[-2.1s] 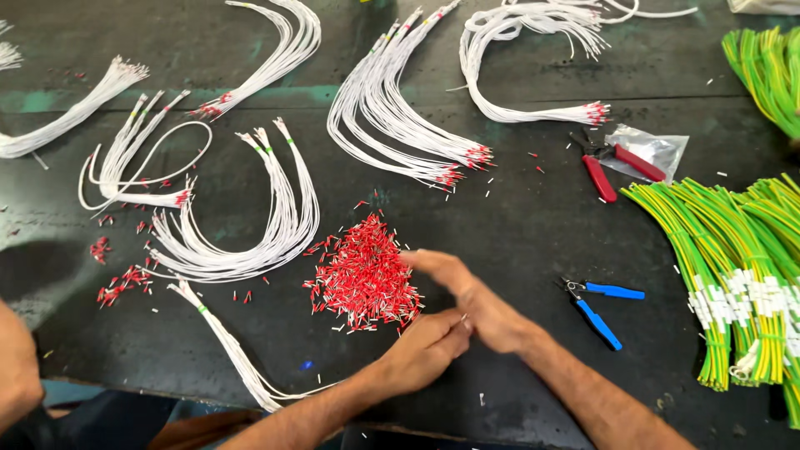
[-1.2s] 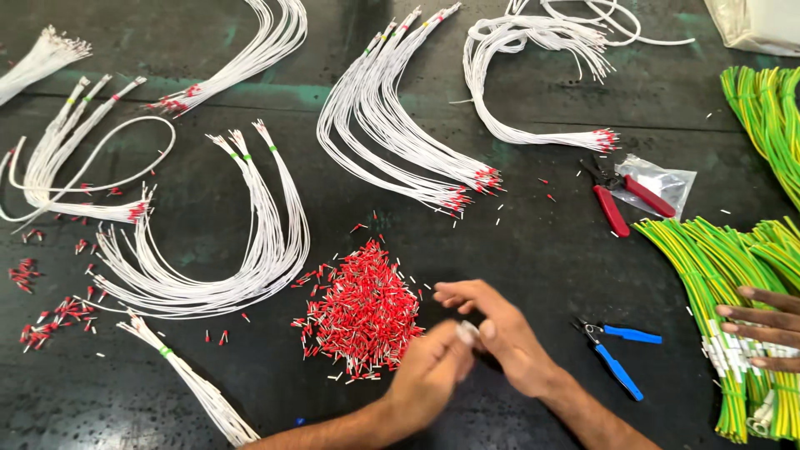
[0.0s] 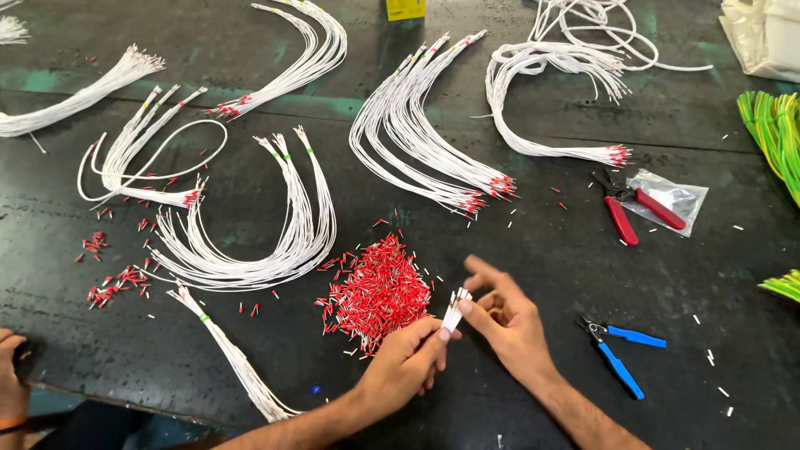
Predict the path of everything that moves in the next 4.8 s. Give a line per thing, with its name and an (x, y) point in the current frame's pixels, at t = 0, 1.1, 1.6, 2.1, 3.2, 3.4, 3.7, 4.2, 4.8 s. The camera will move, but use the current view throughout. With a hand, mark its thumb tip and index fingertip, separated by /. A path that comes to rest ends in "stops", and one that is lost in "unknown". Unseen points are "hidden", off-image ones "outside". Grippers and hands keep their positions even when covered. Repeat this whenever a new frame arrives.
bundle of white wires with green tape: (454, 315) (482, 308) (475, 323) (466, 328) (449, 319) (455, 331) (450, 331) (453, 350) (450, 325)
left hand: (443, 335)/(457, 341) (473, 327)/(477, 330) (466, 340)/(461, 346) (463, 348)/(455, 356) (458, 336)/(454, 349) (463, 345)/(459, 354) (464, 347)/(462, 351) (467, 368)/(465, 372) (446, 339)/(453, 344)
right hand: (466, 306)/(469, 270) (500, 299)/(497, 296) (509, 321)/(502, 311) (493, 322)/(486, 314) (527, 309)/(513, 281) (501, 330)/(488, 311) (501, 332)/(496, 322) (588, 253)/(581, 251) (510, 322)/(491, 293)

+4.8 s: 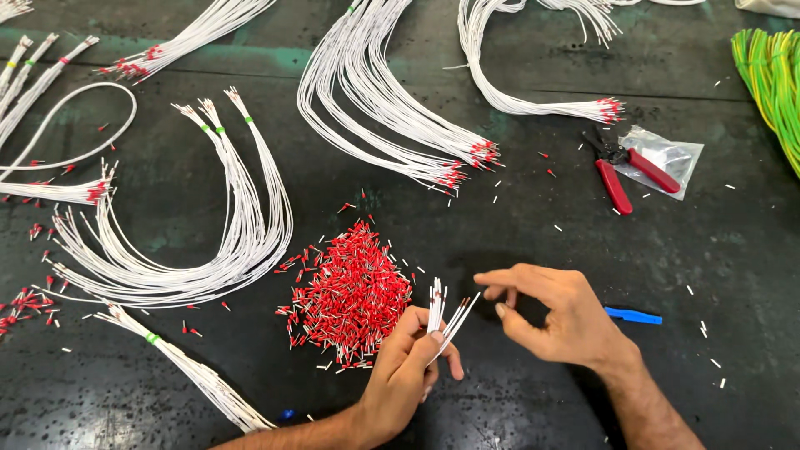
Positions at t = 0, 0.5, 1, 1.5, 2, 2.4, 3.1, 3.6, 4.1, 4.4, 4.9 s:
bundle of white wires with green tape: (438, 316) (439, 321) (439, 306) (421, 289) (420, 293) (417, 303) (421, 303) (424, 305) (415, 302) (414, 297) (420, 297)
blue-handled wire cutters: (624, 315) (624, 315) (603, 322) (499, 299) (486, 310) (493, 315) (494, 319) (495, 319) (494, 327) (498, 344) (505, 308)
left hand: (435, 333)/(442, 337) (454, 339)/(451, 335) (447, 323)/(451, 321) (434, 299)/(435, 298) (431, 311)/(435, 306) (431, 319)/(447, 297) (434, 317)/(455, 291) (436, 315)/(454, 290) (429, 312)/(448, 300) (426, 310)/(445, 300) (432, 312)/(452, 304)
right hand: (506, 312)/(484, 281) (564, 341)/(589, 291) (597, 341)/(608, 307) (493, 301)/(490, 278) (465, 307)/(462, 283) (468, 309)/(465, 285) (469, 316)/(468, 290) (465, 318)/(465, 293) (462, 329)/(455, 318) (476, 341)/(456, 343) (474, 309)/(464, 297)

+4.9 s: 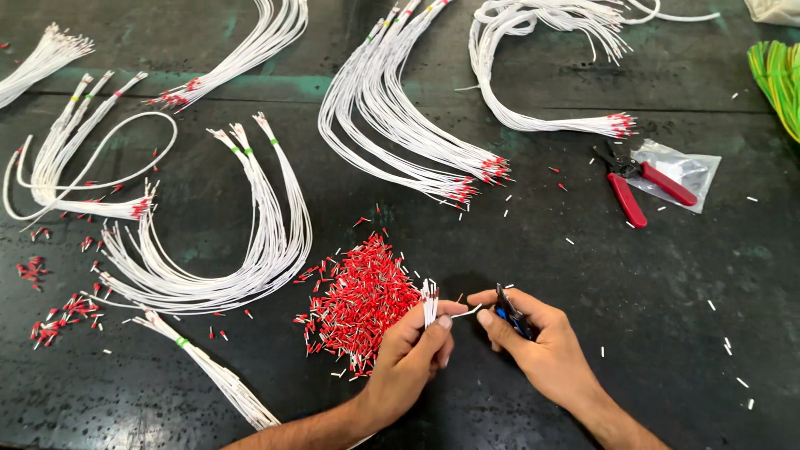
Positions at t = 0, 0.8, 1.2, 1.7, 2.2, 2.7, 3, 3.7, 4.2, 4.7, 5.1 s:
bundle of white wires with green tape: (431, 307) (439, 337) (450, 337) (437, 321) (452, 335) (427, 302) (431, 307) stops
blue-handled wire cutters: (514, 318) (512, 330) (512, 338) (515, 345) (504, 337) (508, 344) (500, 346) stops
left hand: (443, 322)/(463, 314) (466, 340)/(458, 325) (461, 337)/(460, 327) (466, 337)/(464, 330) (464, 343)/(464, 329) (449, 320)/(450, 324) (452, 323)/(455, 328) stops
right hand: (484, 319)/(474, 307) (485, 335)/(483, 335) (483, 332)/(483, 331) (485, 340)/(481, 321) (486, 339)/(487, 321) (493, 341)/(482, 303) (487, 347)/(473, 307) stops

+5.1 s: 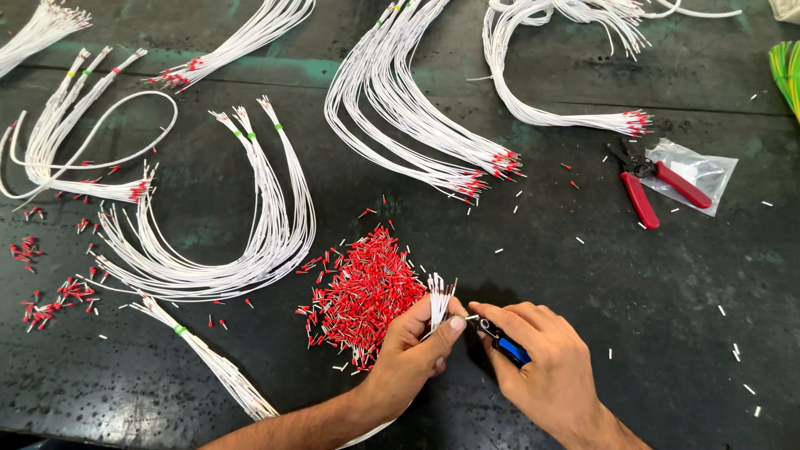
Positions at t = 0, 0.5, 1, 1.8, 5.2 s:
bundle of white wires with green tape: (439, 305) (439, 306) (435, 303) (452, 297) (439, 285)
blue-handled wire cutters: (508, 345) (509, 346) (502, 343) (541, 323) hidden
left hand: (459, 321)/(463, 325) (458, 320)/(463, 324) (456, 317)/(461, 322) (472, 313)/(477, 317) (461, 302)/(461, 301)
right hand: (488, 343)/(480, 305) (489, 340)/(482, 304) (476, 350)/(469, 324) (527, 318)/(514, 285) (519, 272)/(509, 246)

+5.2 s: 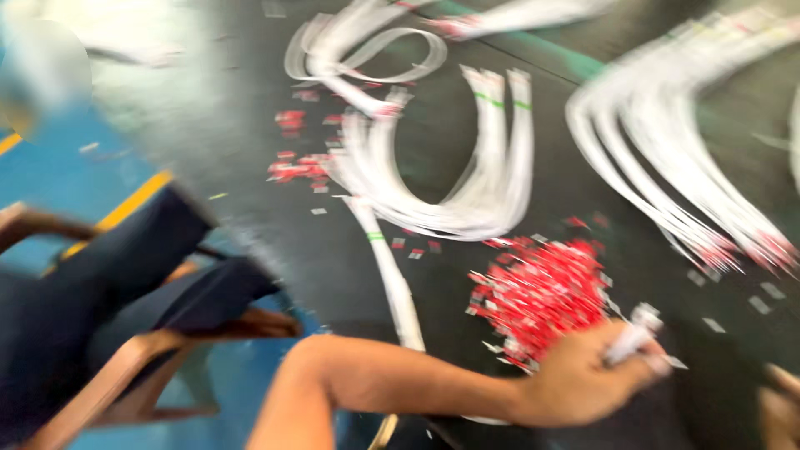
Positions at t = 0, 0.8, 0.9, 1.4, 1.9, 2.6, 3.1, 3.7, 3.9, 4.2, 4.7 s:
bundle of white wires with green tape: (631, 337) (621, 360) (623, 360) (620, 361) (622, 362) (628, 359) (621, 358) (615, 358) (611, 355) (598, 348) (604, 345)
blue-handled wire cutters: hidden (766, 441) (762, 440) (760, 443) (756, 442) (718, 433) (761, 444) (753, 448) (771, 449) outside outside
left hand: (655, 370)/(649, 368) (653, 395)/(659, 391) (652, 396)/(660, 392) (650, 395)/(656, 391) (652, 396)/(659, 393) (654, 389)/(661, 394) (649, 390)/(653, 388) (650, 395)/(651, 397) (654, 397)/(649, 402) (643, 388)/(638, 393) (625, 374)/(637, 377)
right hand: (730, 378)/(737, 345) (671, 421)/(684, 385) (668, 421)/(682, 385) (667, 425)/(679, 387) (662, 420)/(674, 386) (642, 431)/(624, 414) (661, 415)/(670, 385) (652, 425)/(658, 396) (660, 422)/(673, 388) outside (643, 407)/(667, 375)

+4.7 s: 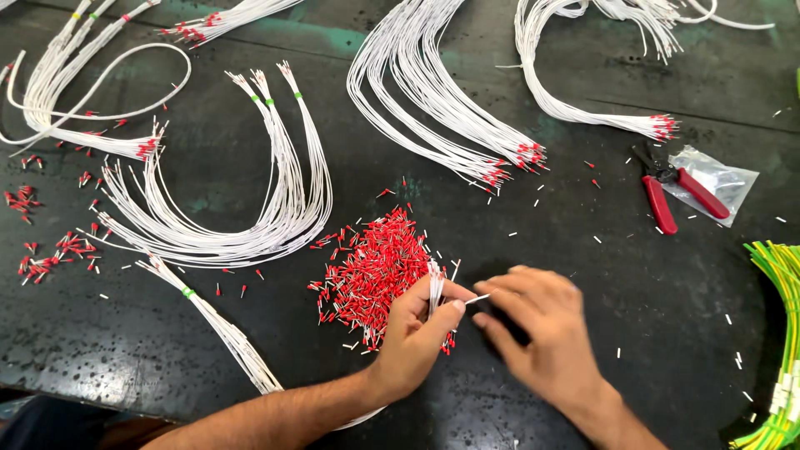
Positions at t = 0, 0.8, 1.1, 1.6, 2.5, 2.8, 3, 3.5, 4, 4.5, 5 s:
bundle of white wires with green tape: (436, 289) (441, 297) (438, 290) (445, 295) (454, 301) stops
blue-handled wire cutters: (632, 291) (577, 313) stops
left hand: (458, 305)/(468, 302) (473, 309)/(475, 309) (469, 301)/(467, 306) (474, 308)/(472, 311) (483, 320)/(478, 320) stops
right hand: (478, 325)/(482, 291) (485, 336)/(477, 317) (493, 319)/(498, 306) (508, 308)/(511, 294) (525, 315)/(520, 298) stops

